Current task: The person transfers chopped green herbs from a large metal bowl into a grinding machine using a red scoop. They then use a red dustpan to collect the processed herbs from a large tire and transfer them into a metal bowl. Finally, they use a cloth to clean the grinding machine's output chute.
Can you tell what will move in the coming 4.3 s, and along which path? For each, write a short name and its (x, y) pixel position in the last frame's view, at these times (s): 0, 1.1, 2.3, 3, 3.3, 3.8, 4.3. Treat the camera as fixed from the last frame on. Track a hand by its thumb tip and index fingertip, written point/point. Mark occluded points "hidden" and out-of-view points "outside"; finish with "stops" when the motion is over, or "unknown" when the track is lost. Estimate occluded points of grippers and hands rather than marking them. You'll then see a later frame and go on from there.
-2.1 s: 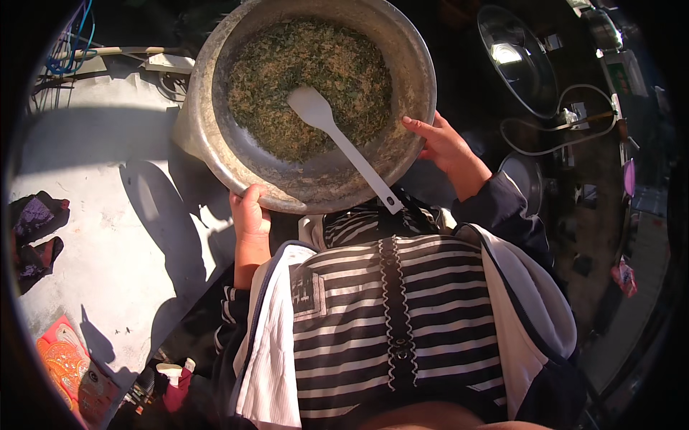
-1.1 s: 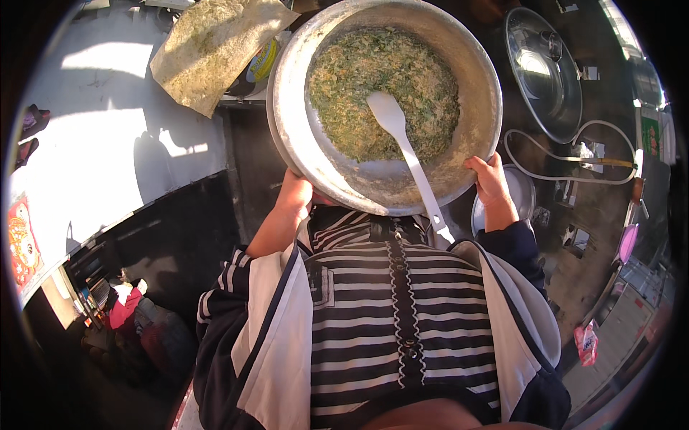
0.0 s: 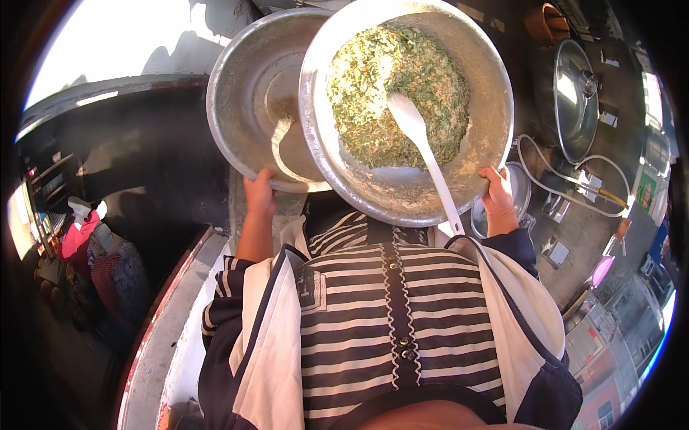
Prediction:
large metal bowl for chopped greens: (407, 111) (358, 86) (457, 90) (476, 81) (475, 81) (471, 63) outside
empty metal basin: (278, 102) (168, 95) hidden hidden hidden (198, 131) (198, 131)
stained beige sheet: hidden hidden hidden outside (137, 102) (181, 165) (211, 209)
left hand: (271, 171)/(264, 158) (183, 115)/(187, 109) unknown
right hand: (481, 169)/(485, 160) (378, 138)/(382, 131) (460, 168)/(466, 156) (480, 155)/(485, 147) (482, 158)/(485, 150) (498, 156)/(501, 142) (463, 87)/(457, 58)

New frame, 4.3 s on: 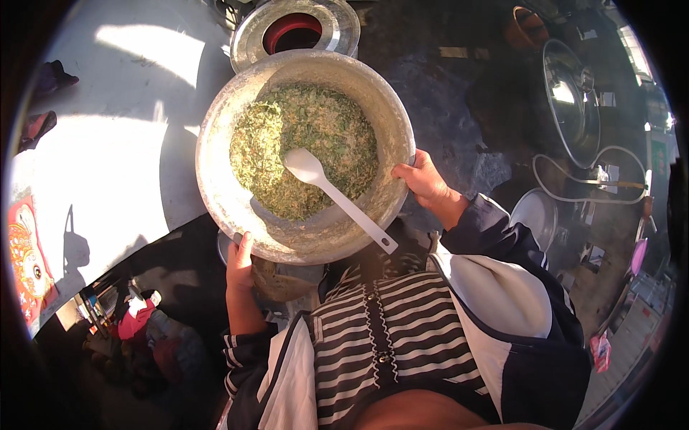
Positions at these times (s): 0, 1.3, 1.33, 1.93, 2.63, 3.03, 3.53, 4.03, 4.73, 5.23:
large metal bowl for chopped greens: (306, 156) (247, 178) (247, 178) (250, 182) (247, 180) (246, 170) (258, 170) (254, 189) stops
left hand: (239, 233)/(253, 225) (242, 256)/(242, 249) (242, 256)/(242, 249) (246, 260)/(244, 252) (245, 254)/(249, 248) (244, 236)/(252, 234) (251, 224)/(256, 224) (246, 257)/(250, 253) stops
right hand: (393, 170)/(385, 158) (311, 90)/(310, 88) (311, 88)/(310, 87) (322, 64)/(316, 50) (313, 86)/(302, 79) (373, 83)/(376, 72) (351, 78)/(360, 69) (334, 70)/(334, 67) (339, 101)/(337, 94) (371, 51)/(370, 49)

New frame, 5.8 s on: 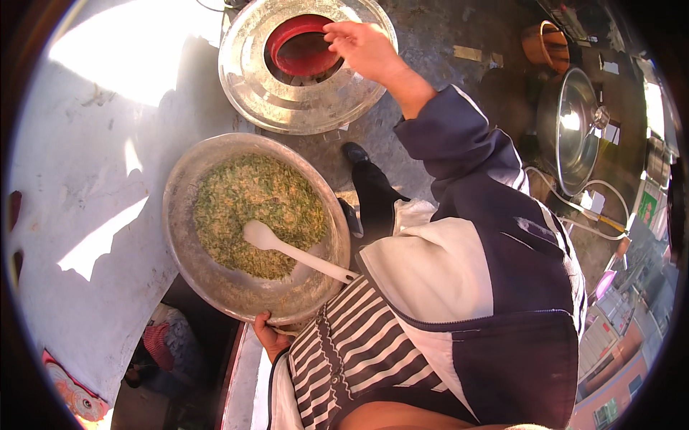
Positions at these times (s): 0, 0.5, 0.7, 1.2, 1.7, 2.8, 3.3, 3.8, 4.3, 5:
large metal bowl for chopped greens: (256, 228) (259, 231) (263, 234) (264, 228) (267, 222) (264, 220) (263, 220) (266, 226) (340, 243) (344, 244)
steel lid with center hole: (307, 56) (307, 56) (307, 56) (307, 56) (307, 56) (307, 56) (311, 56) (306, 40) (549, 232) (549, 255)
left hand: (267, 313)/(267, 300) (274, 317)/(272, 303) (277, 317)/(273, 302) (278, 311)/(273, 304) (276, 306)/(268, 294) (272, 306)/(266, 293) (271, 303)/(266, 291) (276, 309)/(270, 296) (308, 317)/(302, 302) (309, 313)/(303, 295)
right hand: (345, 40)/(335, 30) outside outside outside outside outside outside outside (590, 263)/(592, 256) (572, 275)/(580, 272)

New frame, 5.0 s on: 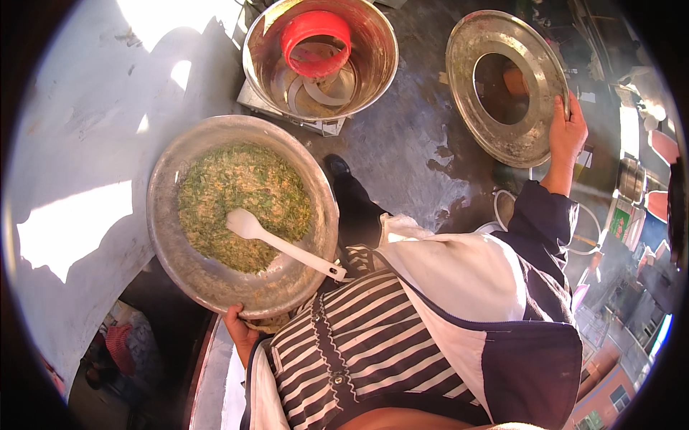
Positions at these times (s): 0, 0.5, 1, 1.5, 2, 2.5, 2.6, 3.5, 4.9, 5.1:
large metal bowl for chopped greens: (243, 216) (245, 216) (256, 221) (241, 193) (243, 200) (256, 208) (255, 210) (259, 213) (244, 192) (263, 204)
stained beige sheet: (269, 324) (270, 325) (268, 307) (269, 305) (277, 312) (296, 318) (295, 318) (284, 318) (290, 306) (286, 297)
steel lid with center hole: (506, 89) (491, 101) (258, 176) (248, 199) (256, 209) (256, 209) (256, 209) (256, 209) (254, 284) (231, 213)
red plastic funnel ring: (317, 44) (317, 44) (317, 44) (317, 44) (314, 43) (321, 46) (325, 27) (233, 258) (189, 243) (189, 243)
left hand: (239, 305)/(233, 288) (237, 302)/(232, 289) (236, 281)/(233, 266) (238, 281)/(241, 270) (245, 290)/(246, 279) (259, 299)/(253, 287) (259, 297)/(252, 284) (255, 291)/(246, 277) (253, 277)/(247, 266) (253, 277)/(246, 266)
right hand: (555, 96)/(564, 87) (548, 111)/(554, 102) (324, 239)/(292, 250) (307, 262)/(285, 265) (341, 57)/(335, 37) (341, 25)/(334, 10) (356, 10)/outside (233, 234)/(220, 211) (310, 314)/(229, 294) (431, 234)/(233, 166)

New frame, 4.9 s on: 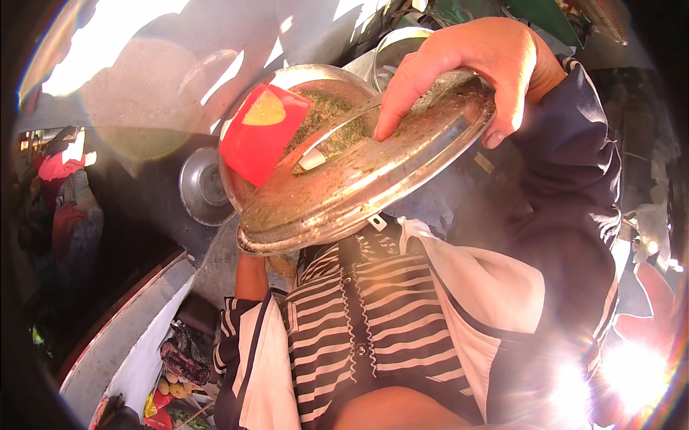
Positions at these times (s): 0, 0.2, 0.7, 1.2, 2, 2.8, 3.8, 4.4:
large metal bowl for chopped greens: (307, 134) (313, 156) (305, 152) (302, 148) (297, 175) (234, 298) (269, 244) (310, 205)
stained beige sheet: (283, 264) (281, 255) (275, 257) (268, 255) (286, 287) (278, 361) (284, 329) (291, 299)
steel lid with center hole: (366, 163) (407, 91) (498, 81) (507, 111) (492, 111) (242, 190) (209, 177) (209, 177)
red plastic funnel ring: (264, 132) (264, 132) (264, 132) (264, 132) (264, 132) (264, 132) (264, 132) (300, 205)
left hand: (264, 215)/(261, 203) (261, 217)/(257, 205) (260, 218)/(256, 205) (254, 218)/(248, 200) (260, 257)/(254, 242) (248, 353)/(247, 344) (256, 312)/(245, 298) (269, 265)/(263, 246)
right hand: (498, 152)/(394, 129) (565, 128)/(486, 59) (575, 134)/(542, 96) (556, 165)/(540, 134) (553, 154)/(526, 127) (253, 177)/(248, 176) (249, 230)/(222, 214) (359, 186)/(354, 167)

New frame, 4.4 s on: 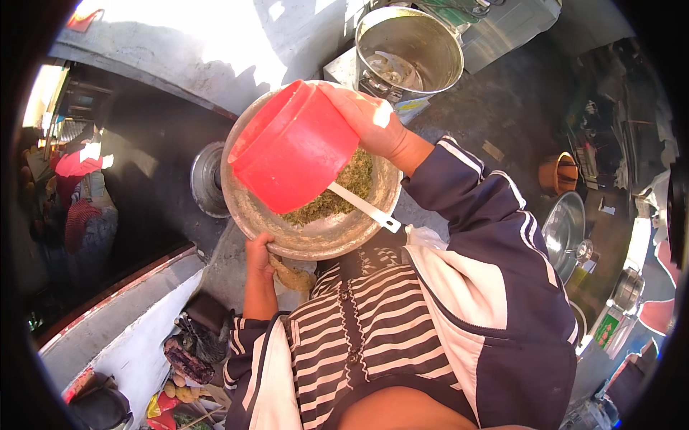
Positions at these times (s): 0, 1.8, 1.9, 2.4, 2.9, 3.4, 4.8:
large metal bowl for chopped greens: (312, 177) outside outside outside outside outside outside
white plastic spatula: (355, 201) (452, 52) (452, 55) (444, 76) (438, 64) (440, 52) (452, 42)
stained beige sheet: (294, 277) (297, 37) (315, 28) outside outside outside outside
red plastic funnel ring: (293, 147) (409, 43) (411, 48) (395, 70) (392, 88) (395, 91) (404, 82)
left hand: (271, 238)/(266, 222) outside outside outside outside outside outside
right hand: (342, 111)/(332, 84) (454, 52)/(449, 55) (455, 56)/(451, 60) (444, 68)/(439, 75) (443, 75)/(443, 82) (450, 74)/(449, 76) (460, 66)/(456, 64)

